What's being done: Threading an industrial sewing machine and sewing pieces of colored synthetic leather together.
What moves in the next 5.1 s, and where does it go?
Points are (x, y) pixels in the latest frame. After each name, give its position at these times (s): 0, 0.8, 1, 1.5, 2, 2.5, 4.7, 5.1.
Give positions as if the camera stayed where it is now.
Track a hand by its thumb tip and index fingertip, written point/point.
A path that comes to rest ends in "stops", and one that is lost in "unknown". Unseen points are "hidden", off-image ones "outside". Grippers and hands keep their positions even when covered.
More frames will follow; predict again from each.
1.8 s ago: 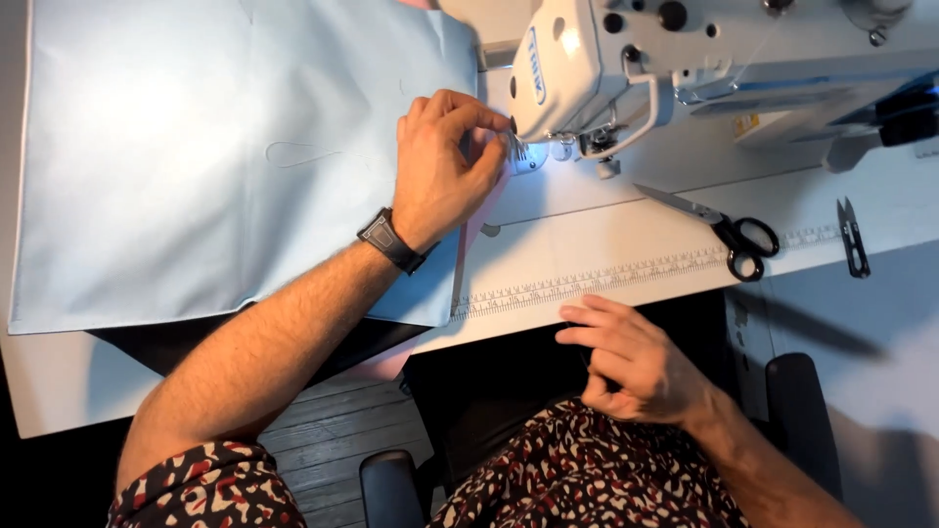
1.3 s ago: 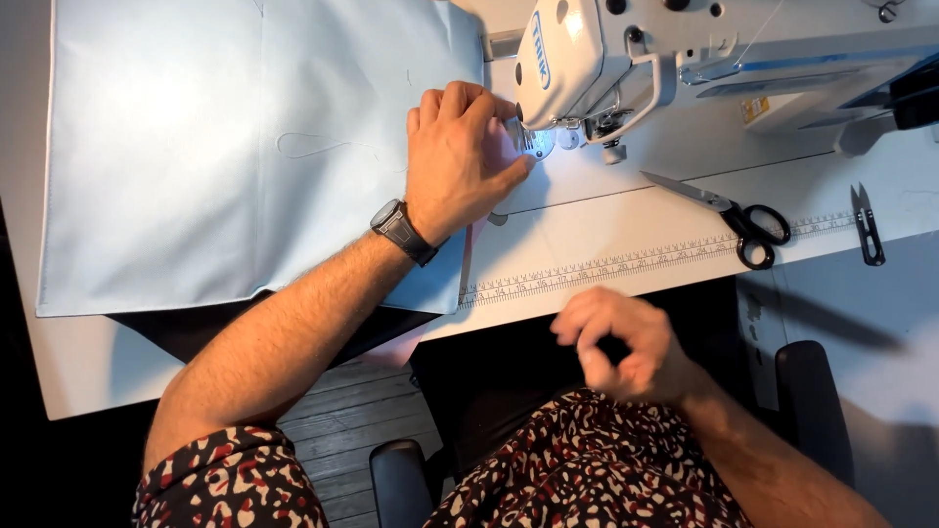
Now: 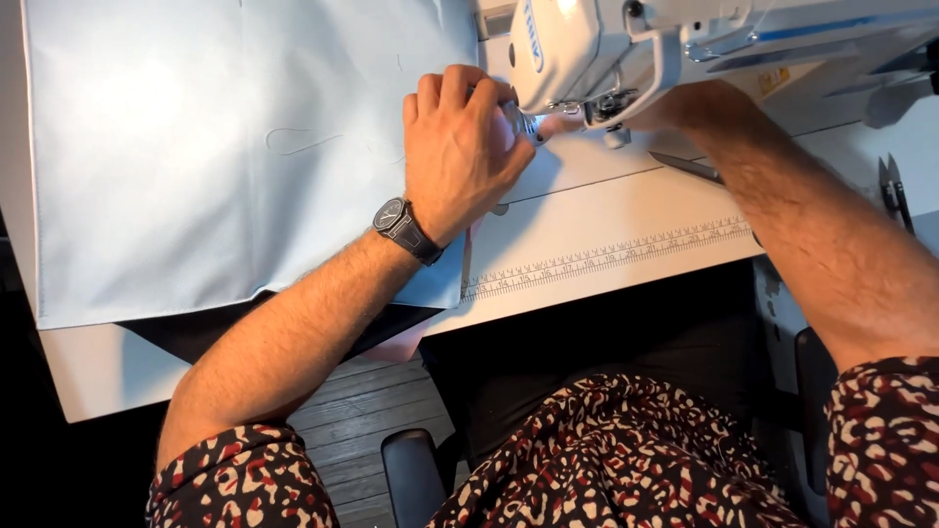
sewn pink, blue, white and black synthetic leather panels: (257, 154) (257, 154) (257, 154) (257, 154) (257, 154) (191, 150) (278, 443) (255, 356)
left hand: (523, 140)/(506, 100) (525, 143)/(505, 104) (522, 144)/(504, 107) (515, 151)/(500, 102) (429, 166)/(425, 98) (380, 372)/(362, 355) outside outside
right hand: (546, 134)/(527, 79) (569, 129)/(562, 91) (586, 153)/(581, 122) (583, 109)/(581, 75) (618, 7)/outside (776, 319)/(784, 249) unknown

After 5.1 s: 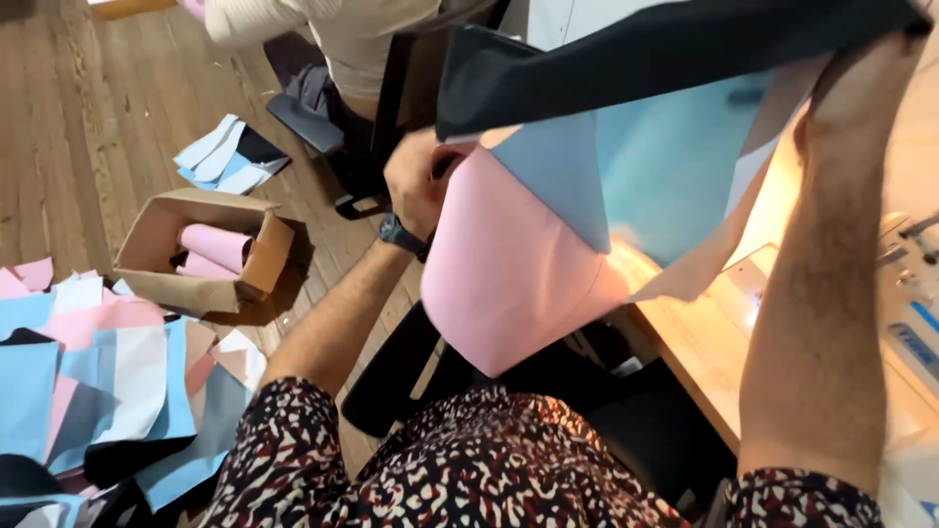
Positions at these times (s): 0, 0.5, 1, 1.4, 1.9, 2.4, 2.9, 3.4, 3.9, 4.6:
sewn pink, blue, white and black synthetic leather panels: (616, 183) (483, 162) (529, 259) (537, 257) (527, 230) (536, 236) (540, 230) (579, 233) (570, 226) (590, 253)
left hand: (460, 153)/(444, 130) outside (577, 226)/(594, 221) (562, 299)/(578, 283) (533, 137)/(524, 130) (523, 151)/(538, 155) (564, 158)/(540, 146) (605, 96)/(615, 82) (528, 60)/(546, 48) (502, 147)/(513, 116)
right hand: (874, 39)/(845, 25) (698, 185)/(704, 173) (643, 179)/(663, 139) (658, 187)/(666, 174) (630, 222)/(650, 200) (616, 236)/(625, 232) (627, 270)/(629, 264) (673, 250)/(699, 216) (726, 285)/(731, 268) (622, 190)/(625, 147)

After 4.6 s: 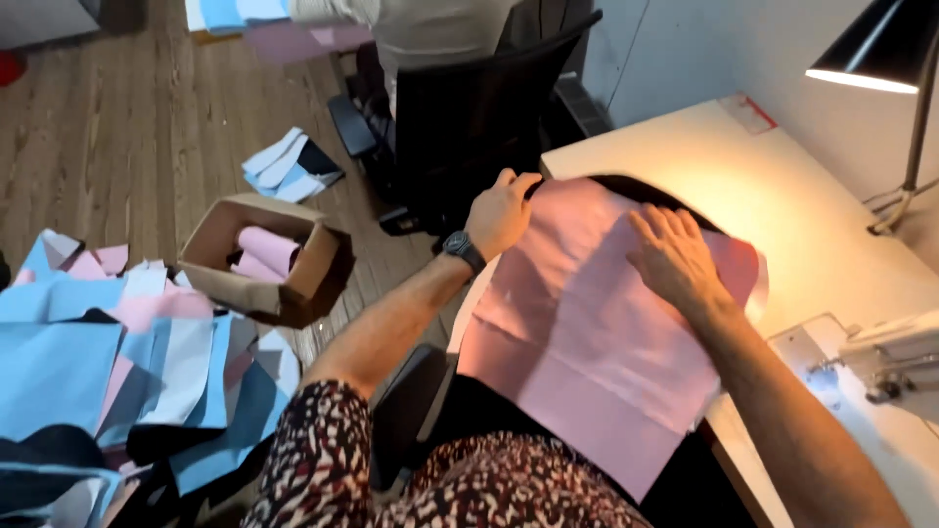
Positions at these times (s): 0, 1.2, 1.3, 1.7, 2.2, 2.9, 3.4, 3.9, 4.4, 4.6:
sewn pink, blue, white and black synthetic leather panels: (602, 315) (605, 318) (606, 317) (612, 324) (621, 323) (596, 322) (545, 249) (522, 314) (554, 368) (558, 374)
left hand: (523, 205)/(537, 178) (541, 193)/(538, 180) (541, 195)/(539, 184) (547, 201)/(551, 185) (552, 213)/(547, 196) (537, 174)/(539, 167) (684, 92)/(677, 86) (710, 303)/(699, 293) (719, 383)/(717, 378) (727, 394)/(730, 385)
right hand: (637, 258)/(642, 217) (586, 209)/(586, 199) (578, 211)/(581, 203) (585, 204)/(575, 189) (571, 211)/(569, 200) (632, 237)/(638, 223) (666, 223)/(655, 238) (633, 385)/(613, 383) (660, 428)/(643, 438) (664, 433)/(645, 461)

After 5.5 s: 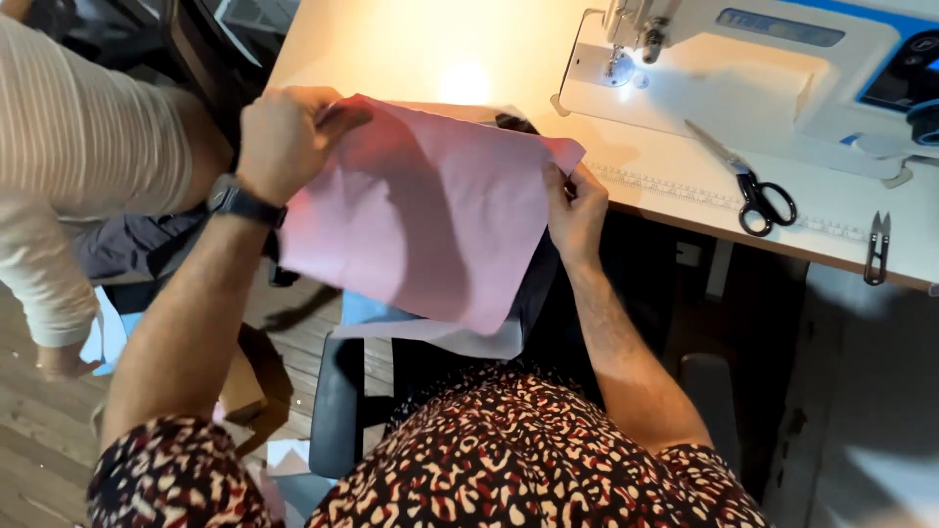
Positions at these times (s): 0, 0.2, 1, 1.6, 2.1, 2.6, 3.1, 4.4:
sewn pink, blue, white and black synthetic leather panels: (425, 220) (390, 225) (439, 246) (449, 257) (448, 258) (395, 270) (410, 294) (434, 273)
left hand: (370, 121)/(353, 116) (375, 95)/(354, 77) (398, 92)/(390, 77) (460, 160)/(418, 44) (478, 112)/(487, 100) (398, 138)/(332, 122) (500, 140)/(474, 94) (494, 104)/(489, 102)
right hand: (548, 165)/(547, 166) (542, 138)/(541, 136) (572, 90)/(576, 83) (506, 95)/(530, 71) (512, 112)/(526, 92) (491, 113)/(508, 102) (470, 126)/(477, 123) (517, 156)/(514, 168)

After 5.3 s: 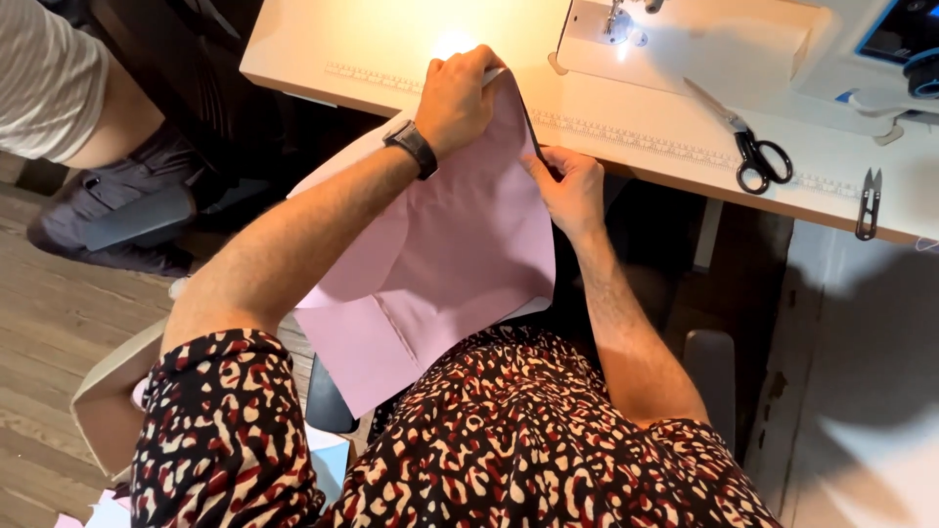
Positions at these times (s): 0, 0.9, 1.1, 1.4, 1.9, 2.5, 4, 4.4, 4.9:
sewn pink, blue, white and black synthetic leather panels: (428, 242) (406, 228) (366, 192) (350, 150) (413, 143) (417, 119) (456, 93) (457, 98) (465, 91)
left hand: (498, 77)/(496, 72) (486, 57)/(484, 49) (474, 5)/(468, 2) (533, 47)/(533, 46) (558, 70)/(551, 50) (575, 57)/(564, 26) (580, 37)/(570, 9) stops
right hand: (523, 160)/(530, 158) (515, 156)/(507, 154) (483, 132)/(467, 130) (519, 149)/(503, 150) (540, 159)/(526, 166) (542, 146)/(529, 160) (541, 156)/(543, 186) (544, 155)/(539, 182) (547, 152)/(547, 183)

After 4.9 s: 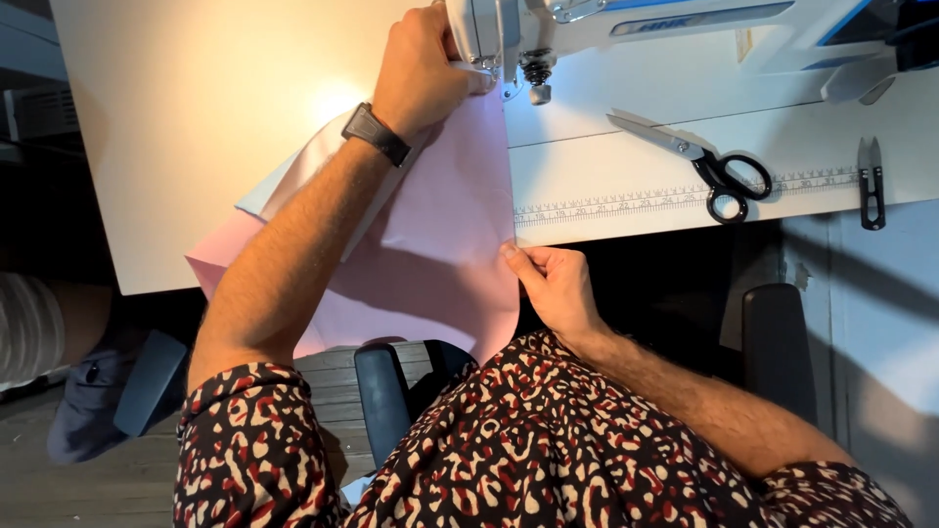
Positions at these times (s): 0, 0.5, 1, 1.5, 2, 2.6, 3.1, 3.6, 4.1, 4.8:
left hand: (485, 84)/(460, 58) (482, 85)/(469, 55) (479, 74)/(463, 50) (475, 75)/(478, 53) (474, 77)/(462, 57) (474, 75)/(452, 61) (467, 78)/(451, 81) (462, 71)/(453, 67) (464, 63)/(448, 58) (467, 59)/(455, 50)
right hand: (507, 253)/(521, 286) (506, 253)/(521, 272) (506, 254)/(519, 269) (473, 192)/(498, 129) (476, 189)/(490, 126) (478, 189)/(491, 125) (477, 188)/(488, 125) (478, 183)/(489, 122) (479, 177)/(488, 114) (787, 85)/(812, 57)

